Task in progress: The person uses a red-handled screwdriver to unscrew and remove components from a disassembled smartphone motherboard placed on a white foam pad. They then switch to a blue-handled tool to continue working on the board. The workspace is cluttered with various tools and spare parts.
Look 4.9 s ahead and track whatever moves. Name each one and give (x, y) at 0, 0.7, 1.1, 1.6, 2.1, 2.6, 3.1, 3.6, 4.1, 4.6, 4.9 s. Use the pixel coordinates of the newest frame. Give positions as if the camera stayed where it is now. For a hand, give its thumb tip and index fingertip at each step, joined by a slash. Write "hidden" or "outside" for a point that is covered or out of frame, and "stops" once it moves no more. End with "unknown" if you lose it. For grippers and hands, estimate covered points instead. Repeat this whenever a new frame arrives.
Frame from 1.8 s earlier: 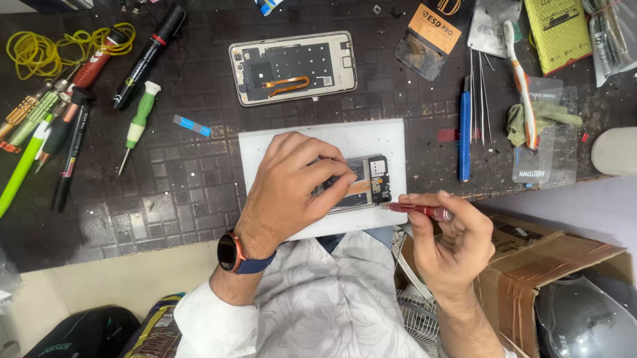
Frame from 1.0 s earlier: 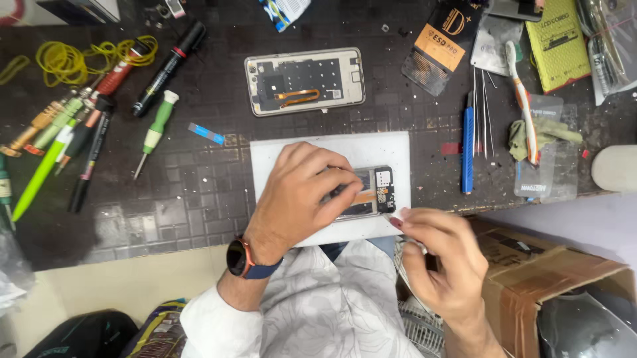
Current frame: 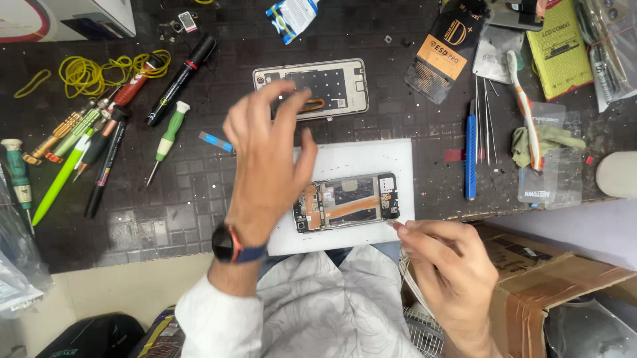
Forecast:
red-handled precision screwdriver: (401, 229) (407, 228) (407, 228) (405, 228) (405, 228) (406, 227) (406, 228) (418, 230) (427, 220) (456, 213) (452, 212)
left hand: (303, 136)/(306, 94) (361, 208)/(360, 177) (360, 207)/(361, 175) (360, 209)/(361, 175) (359, 208)/(360, 176) (358, 206)/(359, 176) (358, 207)/(359, 176) (360, 210)/(360, 179) (370, 229)/(364, 218) (359, 222)/(357, 219) (360, 222)/(356, 217)
right hand: (411, 242)/(407, 227) (420, 249)/(418, 235) (421, 251)/(417, 225) (417, 248)/(411, 224) (422, 252)/(412, 234) (422, 252)/(413, 232) (419, 255)/(411, 234) (426, 242)/(431, 225) (440, 223)/(442, 212) (464, 210)/(510, 189) (455, 212)/(497, 192)

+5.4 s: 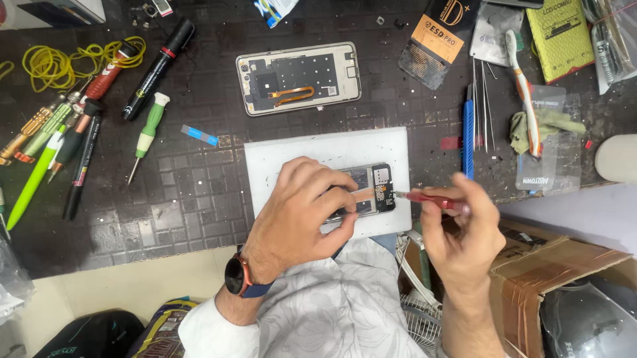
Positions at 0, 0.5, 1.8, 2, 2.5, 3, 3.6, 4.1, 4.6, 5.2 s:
red-handled precision screwdriver: (432, 201) (416, 206) (419, 210) (426, 207) (411, 202) (415, 200) (418, 199) (411, 198) (405, 197) (415, 194)
left hand: (350, 214)/(346, 211) (350, 214)/(346, 208) (303, 76)/(297, 70) (310, 105)/(292, 67) (365, 226)/(354, 160) (366, 226)/(356, 162) (362, 226)/(354, 164) stops
right hand: (430, 199)/(461, 174) (414, 205)/(425, 200) (408, 216)/(433, 199) (422, 211)/(460, 201) (429, 215)/(428, 201) (417, 200)/(425, 181) (435, 198)/(448, 176) (433, 199)/(428, 188) (413, 203)/(414, 196) (429, 203)/(430, 193)

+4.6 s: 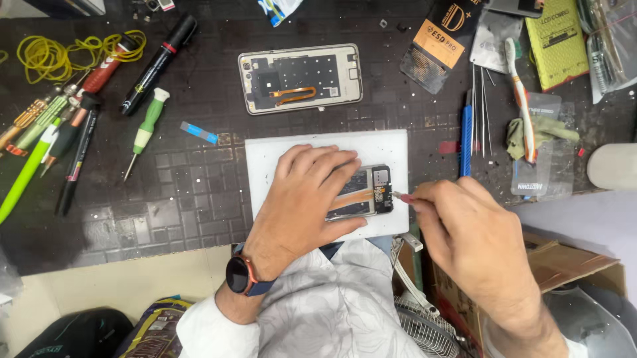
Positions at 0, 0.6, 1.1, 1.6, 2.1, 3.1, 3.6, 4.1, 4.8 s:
right hand: (415, 205)/(417, 198) (431, 205)/(432, 196) (424, 204)/(422, 192) (419, 210)/(419, 201) (418, 219)/(416, 211) (416, 211)/(421, 207) (433, 220)/(442, 210) (418, 218)/(416, 196) (419, 214)/(423, 198)

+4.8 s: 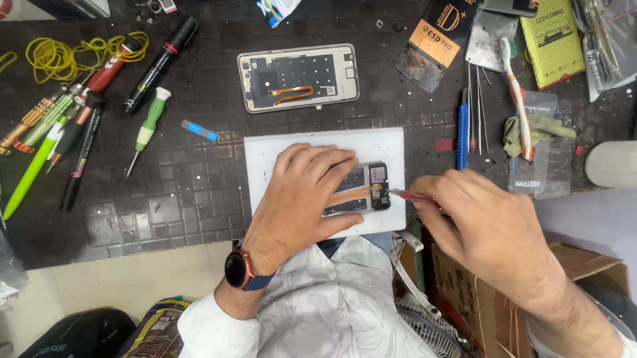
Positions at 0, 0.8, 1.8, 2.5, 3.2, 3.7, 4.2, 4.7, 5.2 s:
red-handled precision screwdriver: (411, 197) (412, 197) (405, 195) (406, 195) (416, 196) (422, 197) (421, 195) (418, 199) (424, 192)
right hand: (419, 209)/(423, 193) (422, 209)/(432, 199) (412, 214)/(412, 189) (426, 214)/(413, 196) (414, 218)/(421, 188) (418, 216)/(430, 184) (417, 214)/(429, 183) (416, 210)/(429, 194) (441, 199)/(445, 188)

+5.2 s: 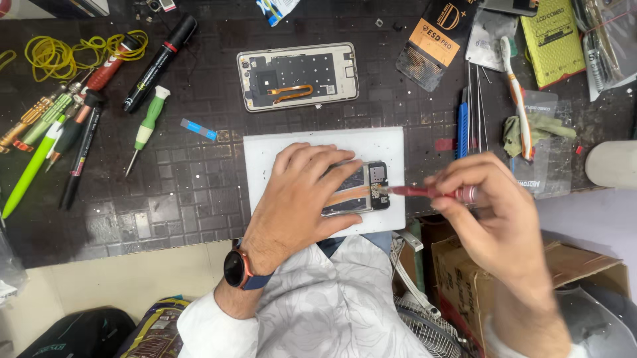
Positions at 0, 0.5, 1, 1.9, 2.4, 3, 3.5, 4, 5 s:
red-handled precision screwdriver: (424, 192) (403, 176) (446, 178) (442, 186) (426, 193) (408, 186) (393, 189) (426, 199) (430, 184)
left hand: (358, 226)/(356, 165) (356, 200)/(353, 175) (350, 196)/(347, 187) (350, 199)/(344, 191) (349, 196)/(345, 188) (352, 197)/(347, 191) (349, 196)/(347, 189) stops
right hand: (441, 199)/(445, 188) (427, 168)/(423, 164) (426, 178)/(483, 158) (419, 183)/(480, 169) (401, 191)/(444, 184) (416, 185)/(420, 171) (410, 196)/(396, 196) (416, 200)/(445, 190) (436, 181)/(453, 174)

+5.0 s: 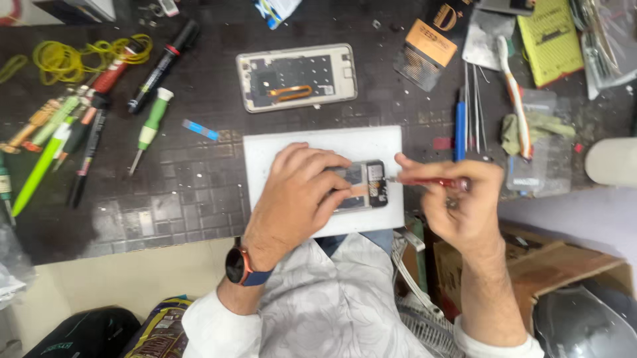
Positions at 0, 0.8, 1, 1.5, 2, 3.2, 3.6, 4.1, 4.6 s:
red-handled precision screwdriver: (428, 182) (406, 178) (403, 180) (403, 179) (400, 180) (402, 178) (408, 176) stops
left hand: (344, 196)/(341, 189) (344, 195)/(342, 191) (345, 195)/(343, 190) (344, 195)/(342, 190) (345, 195)/(342, 192) (344, 194)/(341, 191) (332, 181)/(338, 171) (280, 100)/(282, 85) (370, 186)/(360, 142)
right hand: (433, 179)/(450, 172) (416, 182)/(425, 175) (421, 196)/(423, 185) (411, 188)/(427, 184) (414, 185)/(413, 177) (425, 191)/(423, 184) (420, 180)/(417, 170) (420, 184)/(427, 169) (421, 176)/(451, 189)

